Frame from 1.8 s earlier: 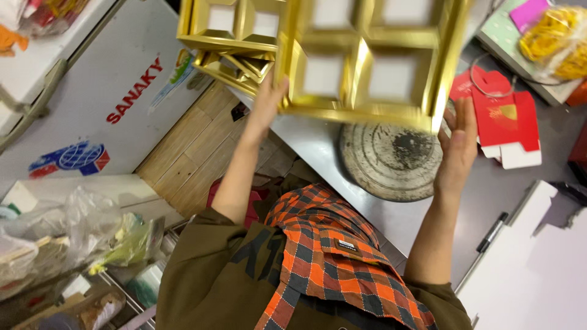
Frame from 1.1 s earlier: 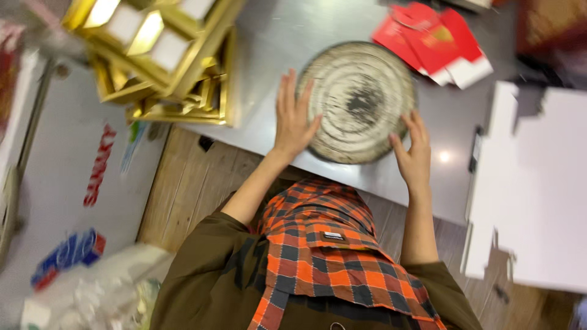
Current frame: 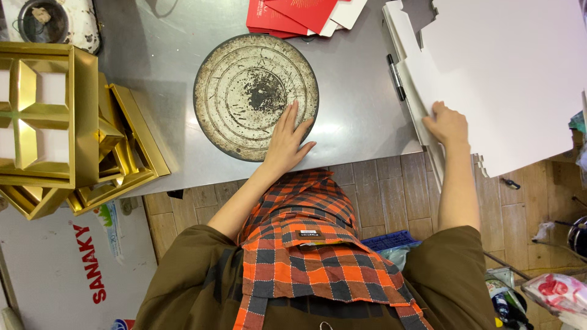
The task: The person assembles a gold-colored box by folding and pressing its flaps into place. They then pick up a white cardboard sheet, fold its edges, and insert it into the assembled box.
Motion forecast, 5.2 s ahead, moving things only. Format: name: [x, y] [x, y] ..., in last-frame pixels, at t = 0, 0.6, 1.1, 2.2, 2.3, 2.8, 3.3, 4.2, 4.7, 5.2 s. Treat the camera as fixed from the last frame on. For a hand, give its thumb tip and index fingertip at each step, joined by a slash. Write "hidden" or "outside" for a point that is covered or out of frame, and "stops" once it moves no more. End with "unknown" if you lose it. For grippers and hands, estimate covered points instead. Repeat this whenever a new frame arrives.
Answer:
white and gold die-cut cardboard sheet: [504, 73] [446, 131] [290, 157] [298, 120] [299, 121] [287, 95] [272, 79] [288, 85] [286, 88] [302, 97]
left hand: [314, 143]/[310, 119] [340, 166]/[344, 137] [301, 181]/[304, 163] [306, 164]/[310, 146] [306, 154]/[311, 145] [273, 99]/[292, 113] [317, 166]/[302, 120] [308, 149]/[299, 101] [301, 144]/[295, 105] [300, 155]/[302, 135]
right hand: [429, 117]/[437, 115] [470, 179]/[452, 169] [303, 246]/[301, 245] [325, 201]/[325, 202] [320, 187]/[323, 187] [318, 96]/[312, 96] [309, 95]/[320, 70] [310, 151]/[315, 101] [312, 145]/[320, 109] [325, 161]/[327, 140]

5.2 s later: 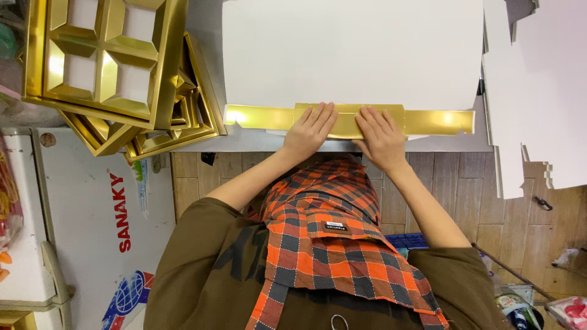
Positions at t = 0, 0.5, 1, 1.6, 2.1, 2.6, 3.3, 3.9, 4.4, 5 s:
white and gold die-cut cardboard sheet: [352, 53] [351, 49] [347, 49] [352, 49] [354, 51] [353, 51] [360, 49] [362, 49] [363, 39] [357, 37]
left hand: [329, 131]/[334, 109] [330, 133]/[331, 98] [327, 119]/[328, 101] [327, 121]/[327, 108] [327, 130]/[325, 111] [330, 126]/[341, 91] [324, 122]/[335, 105] [327, 121]/[331, 107] [334, 100]/[330, 76] [318, 96]/[317, 69]
right hand: [356, 137]/[360, 115] [356, 127]/[363, 94] [372, 103]/[369, 96] [366, 111]/[367, 106] [359, 135]/[370, 94] [363, 128]/[372, 89] [359, 126]/[368, 109] [367, 120]/[374, 106] [371, 100]/[388, 86] [381, 101]/[384, 89]

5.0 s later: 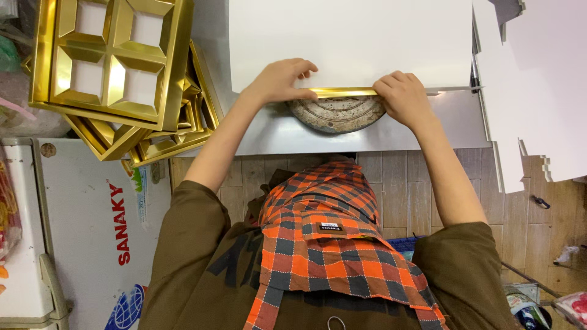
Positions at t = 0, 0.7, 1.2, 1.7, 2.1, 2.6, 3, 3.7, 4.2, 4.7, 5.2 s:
white and gold die-cut cardboard sheet: [350, 39] [347, 43] [369, 51] [373, 61] [363, 48] [343, 45] [336, 36] [341, 37] stops
left hand: [314, 97]/[312, 71] [300, 109]/[304, 67] [265, 58]/[280, 30] [288, 107]/[326, 95] [324, 125]/[338, 106] [331, 93]/[328, 91] [327, 73]/[326, 47] [348, 108]/[342, 67] [339, 102]/[332, 60] [342, 104]/[326, 57] [341, 103]/[324, 75]
right hand: [377, 101]/[379, 89] [381, 99]/[403, 90] [444, 60]/[483, 28] outside [353, 112]/[349, 73] [394, 96]/[402, 55] [340, 116]/[357, 72] [350, 109]/[356, 67] [353, 107]/[367, 59] [351, 103]/[368, 50] [356, 99]/[365, 70]

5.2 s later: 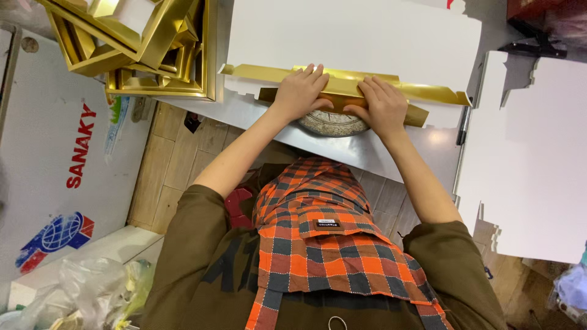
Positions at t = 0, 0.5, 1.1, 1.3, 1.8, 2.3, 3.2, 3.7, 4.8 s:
left hand: [331, 106]/[324, 73] [330, 137]/[325, 101] [331, 132]/[334, 93] [331, 124]/[334, 91] [333, 116]/[332, 88] [329, 117]/[337, 85] [330, 126]/[330, 125] [326, 132]/[332, 120] [329, 136]/[342, 100]
right hand: [346, 106]/[363, 82] [353, 130]/[359, 109] [360, 130]/[367, 97] [362, 121]/[367, 89] [364, 119]/[370, 89] [365, 121]/[368, 84] [372, 135]/[366, 127] [382, 133]/[373, 119] [345, 141]/[352, 108]

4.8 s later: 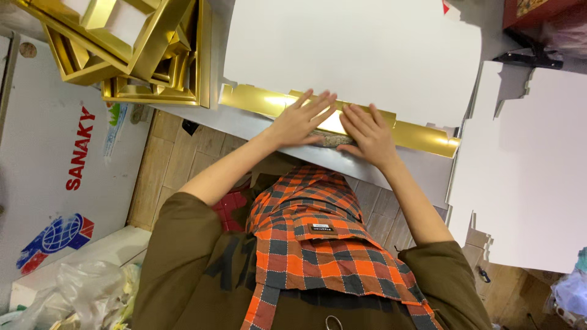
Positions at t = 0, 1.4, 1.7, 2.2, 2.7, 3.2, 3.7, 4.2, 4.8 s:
left hand: [321, 141]/[334, 106] [312, 142]/[324, 128] [320, 142]/[327, 124] [322, 134]/[330, 106] [323, 142]/[326, 117] [323, 123]/[321, 113] [325, 100]/[323, 97] [287, 95]/[300, 85] [287, 128]/[309, 90]
right hand: [337, 146]/[343, 114] [353, 143]/[344, 131] [348, 148]/[346, 124] [354, 141]/[365, 105] [356, 133]/[364, 113] [359, 128]/[366, 105] [359, 103]/[366, 104] [394, 98]/[381, 94] [336, 123]/[338, 101]

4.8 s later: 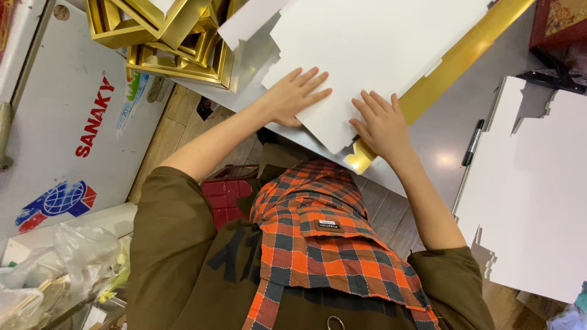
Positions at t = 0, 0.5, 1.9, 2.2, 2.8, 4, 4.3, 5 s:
white and gold die-cut cardboard sheet: [371, 50] [355, 60] [365, 26] [371, 23] [379, 23] [362, 45] [366, 47] [370, 43]
left hand: [302, 123]/[329, 86] [281, 140]/[327, 117] [319, 70]/[298, 25] [343, 71]/[347, 35] [350, 105]/[368, 55] [339, 141]/[339, 95] [333, 126]/[342, 92] [333, 116]/[344, 82]
right hand: [353, 123]/[358, 101] [393, 176]/[385, 124] [399, 87]/[423, 79] [366, 82]/[378, 50] [358, 113]/[381, 58] [353, 133]/[363, 100] [363, 130]/[377, 89] [360, 124]/[377, 90]

